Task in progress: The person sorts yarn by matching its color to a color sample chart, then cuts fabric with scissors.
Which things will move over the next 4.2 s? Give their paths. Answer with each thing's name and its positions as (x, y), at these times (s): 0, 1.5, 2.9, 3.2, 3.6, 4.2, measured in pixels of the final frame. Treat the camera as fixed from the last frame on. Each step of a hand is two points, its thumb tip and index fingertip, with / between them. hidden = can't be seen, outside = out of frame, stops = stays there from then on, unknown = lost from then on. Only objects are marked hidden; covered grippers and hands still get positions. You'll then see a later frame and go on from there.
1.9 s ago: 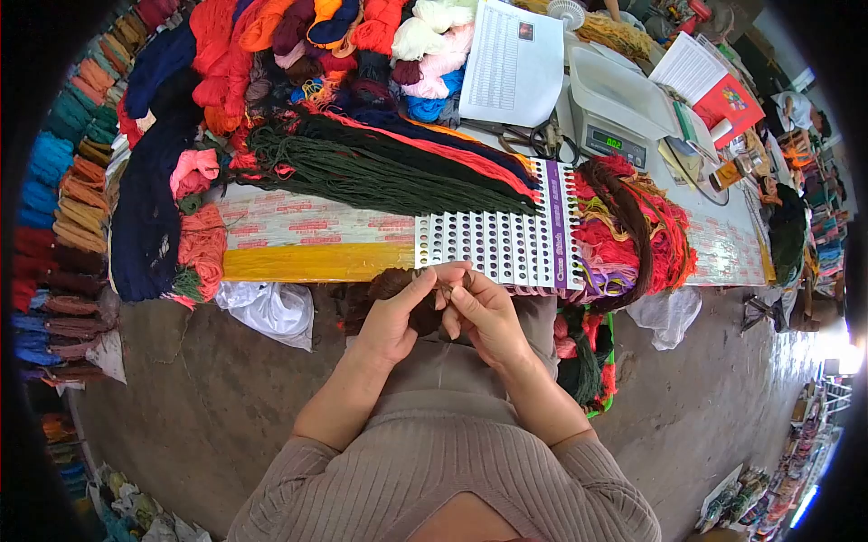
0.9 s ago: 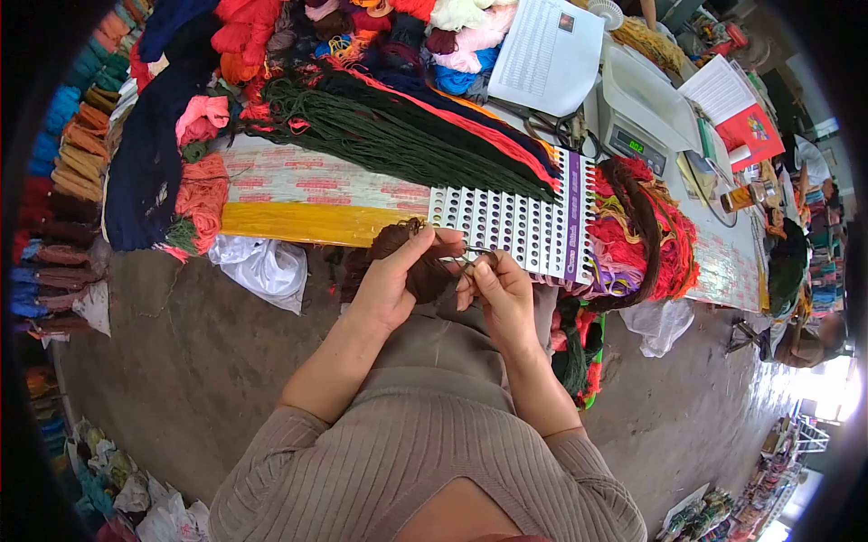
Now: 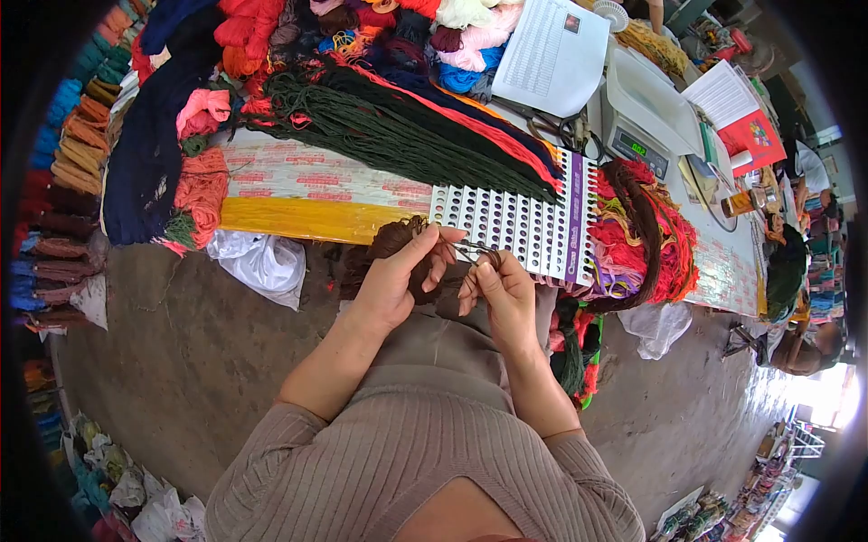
brown yarn bundle: (393, 240) (388, 205) (355, 225) (403, 189) (289, 185) (227, 155)
left hand: (429, 229)/(460, 236) (426, 194)/(438, 209) (382, 146)/(388, 159) (448, 199)/(455, 207) (292, 144)/(306, 144) (248, 125)/(248, 133)
right hand: (484, 264)/(476, 273) (455, 188)/(453, 190) (444, 192)/(452, 185) (454, 185)/(457, 176) (430, 202)/(446, 182) (428, 202)/(444, 184)

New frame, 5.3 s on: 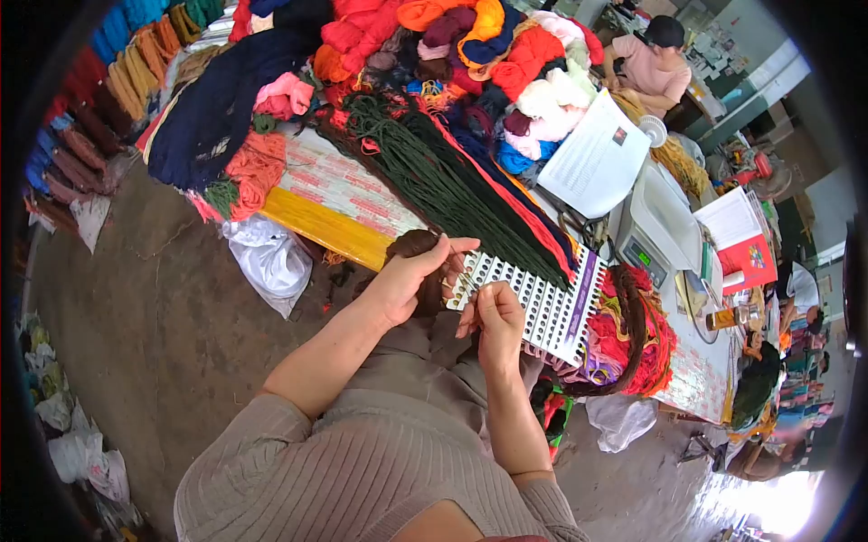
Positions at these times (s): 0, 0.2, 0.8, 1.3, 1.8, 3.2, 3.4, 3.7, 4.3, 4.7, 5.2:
brown yarn bundle: (412, 247) (413, 245) (423, 269) (410, 261) (371, 280) (430, 267) (430, 257) (430, 261) (429, 280) (421, 258) (357, 232)
left hand: (444, 237)/(473, 243) (442, 237)/(471, 243) (424, 225)/(470, 259) (446, 245)/(481, 256) (351, 207)/(356, 234) (448, 234)/(471, 249) (455, 238)/(480, 254) (466, 251)/(490, 267) (477, 270)/(507, 287) (454, 241)/(484, 260) (367, 222)/(399, 176)
right hand: (487, 287)/(475, 301) (489, 288)/(477, 301) (546, 278)/(531, 279) (468, 279)/(464, 282) (551, 276)/(551, 270) (525, 279)/(527, 275) (545, 277)/(548, 277) (549, 297)/(542, 305) (489, 303)/(483, 306) (475, 319)/(467, 329) (590, 254)/(586, 258)

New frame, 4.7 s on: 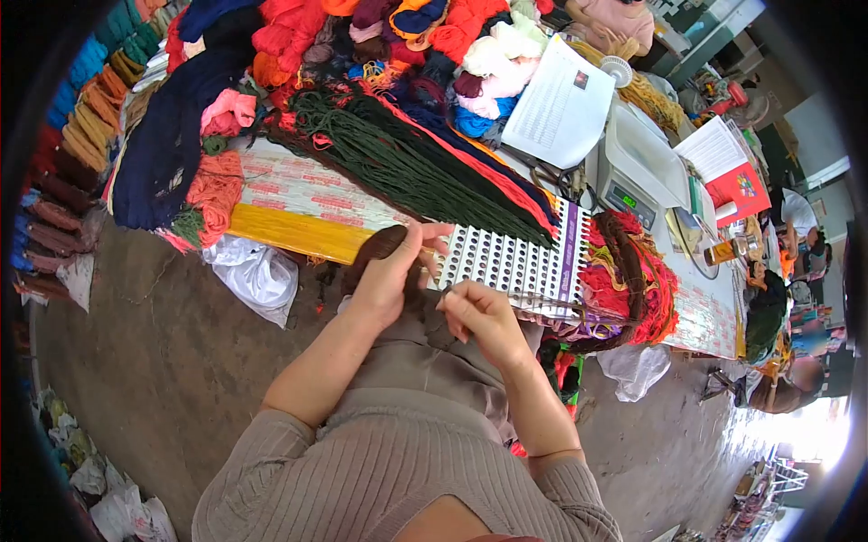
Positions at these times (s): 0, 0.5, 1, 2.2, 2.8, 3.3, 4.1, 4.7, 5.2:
brown yarn bundle: (381, 245) (306, 236) (312, 260) (417, 216) (386, 247) (385, 243) (406, 238) (379, 216) (373, 213)
left hand: (411, 222)/(449, 234) (309, 224)/(340, 166) (297, 218)/(315, 230) (461, 229)/(462, 236) (428, 197)/(430, 205) (421, 199)/(419, 206) (435, 221)/(466, 231) (404, 194)/(443, 208) (398, 192)/(443, 210)
right hand: (450, 298)/(444, 310) (554, 209)/(551, 215) (787, 217)/(787, 217) (469, 230)/(470, 231) (467, 231)/(477, 226) (456, 238)/(473, 225) (438, 253)/(437, 256) (481, 254)/(470, 262) (479, 254)/(468, 266)

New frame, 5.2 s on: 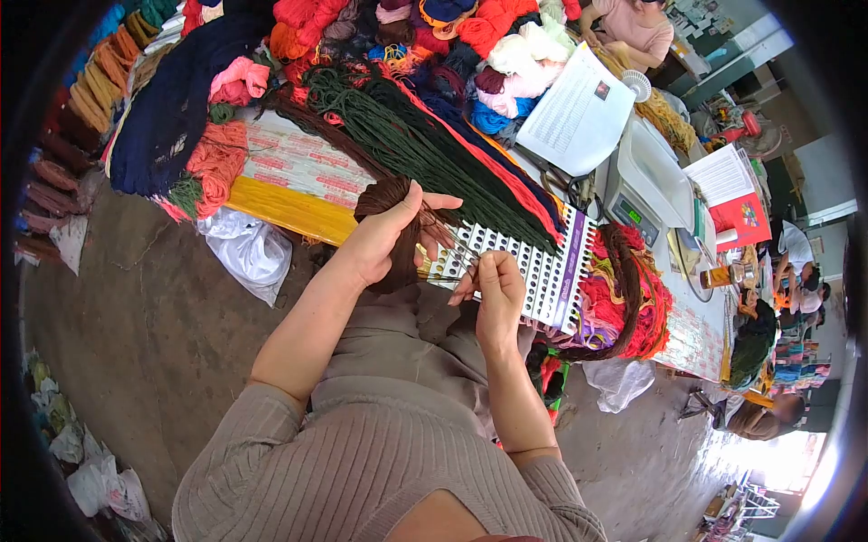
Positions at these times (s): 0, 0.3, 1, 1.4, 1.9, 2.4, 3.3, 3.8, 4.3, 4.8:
brown yarn bundle: (385, 201) (385, 201) (403, 227) (417, 238) (324, 249) (305, 238) (385, 230) (320, 253) (302, 253) (281, 251)
left hand: (414, 182)/(457, 205) (414, 182)/(460, 208) (415, 188)/(456, 253) (454, 231)/(482, 239) (254, 180)/(257, 184) (295, 191)/(317, 188) (405, 202)/(453, 212) (285, 194)/(350, 190) (241, 198)/(257, 185) (360, 209)/(381, 209)
right hand: (489, 255)/(476, 265) (492, 259)/(480, 267) (536, 247)/(518, 253) (448, 257)/(444, 264) (664, 259)/(644, 253) (577, 229)/(563, 243) (446, 240)/(433, 245) (513, 244)/(521, 239) (773, 244)/(765, 254) (613, 237)/(618, 229)

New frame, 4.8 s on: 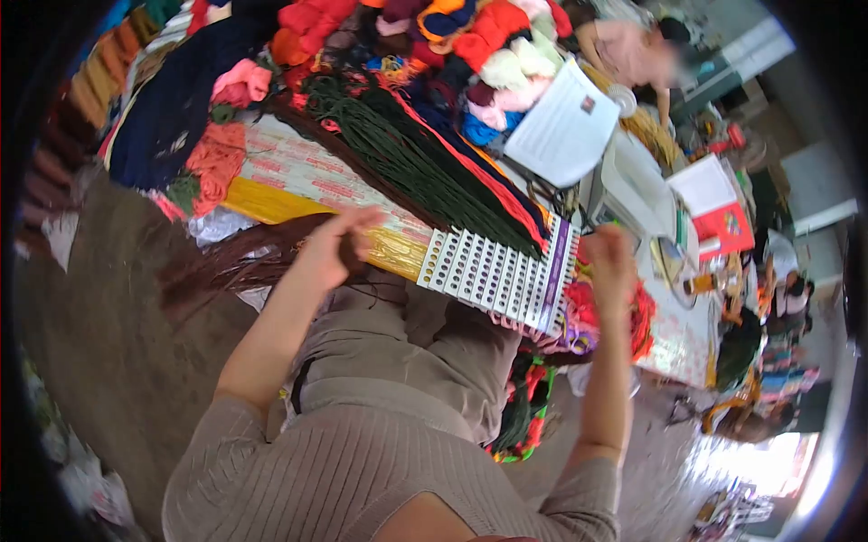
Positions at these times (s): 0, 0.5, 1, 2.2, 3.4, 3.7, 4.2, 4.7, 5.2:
brown yarn bundle: (278, 248) (415, 234) (404, 209) (302, 183) (391, 203) stops
white perforated yarn sample card: (496, 274) (505, 276) (498, 277) (504, 276) (519, 268) stops
left hand: (356, 210)/(376, 211) (460, 238)/(463, 244) (448, 216)/(447, 222) (316, 96)/(325, 100) (420, 189)/(453, 202) (421, 190)/(457, 205) stops
right hand: (595, 239)/(600, 231) (483, 238)/(483, 240) (474, 240)/(484, 234) (462, 246)/(478, 234) (483, 254)/(471, 261) (485, 253)/(473, 264) (494, 252)/(479, 261) (498, 251)/(481, 263) (475, 258)/(464, 268)

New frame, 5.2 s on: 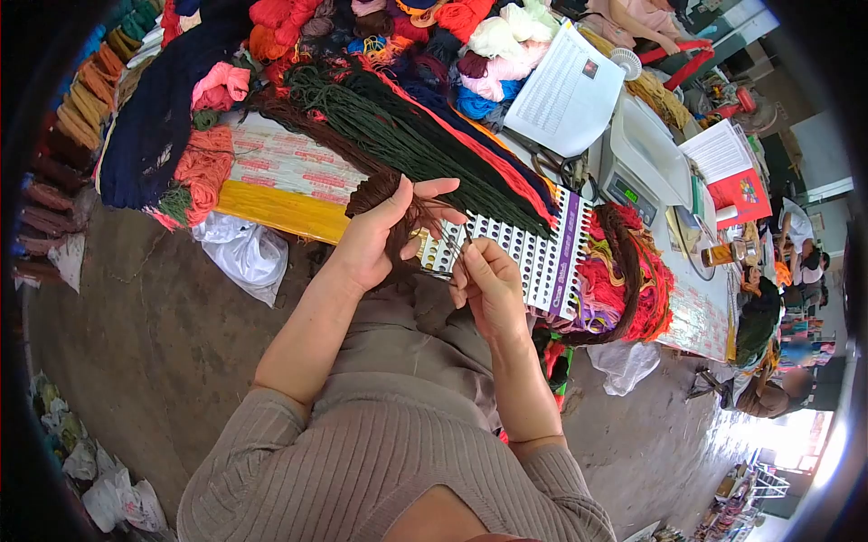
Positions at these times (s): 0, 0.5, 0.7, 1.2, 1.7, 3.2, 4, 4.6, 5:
brown yarn bundle: (377, 195) (332, 243) (290, 257) (339, 232) (417, 228) (417, 229) (403, 218) (304, 239) (364, 253)
left hand: (405, 175)/(453, 185) (270, 190)/(270, 203) (176, 224)/(177, 233) (350, 182)/(380, 182) (444, 195)/(472, 216) (451, 207)/(491, 221) (424, 188)/(469, 200) (251, 174)/(297, 132) (328, 201)/(343, 218)
right hand: (472, 246)/(462, 259) (676, 235)/(647, 223) (768, 244)/(758, 232) (609, 216)/(615, 205) (522, 228)/(524, 223) (474, 247)/(466, 251) (473, 238)/(465, 243) (619, 165)/(610, 179) (760, 117)/(735, 89)

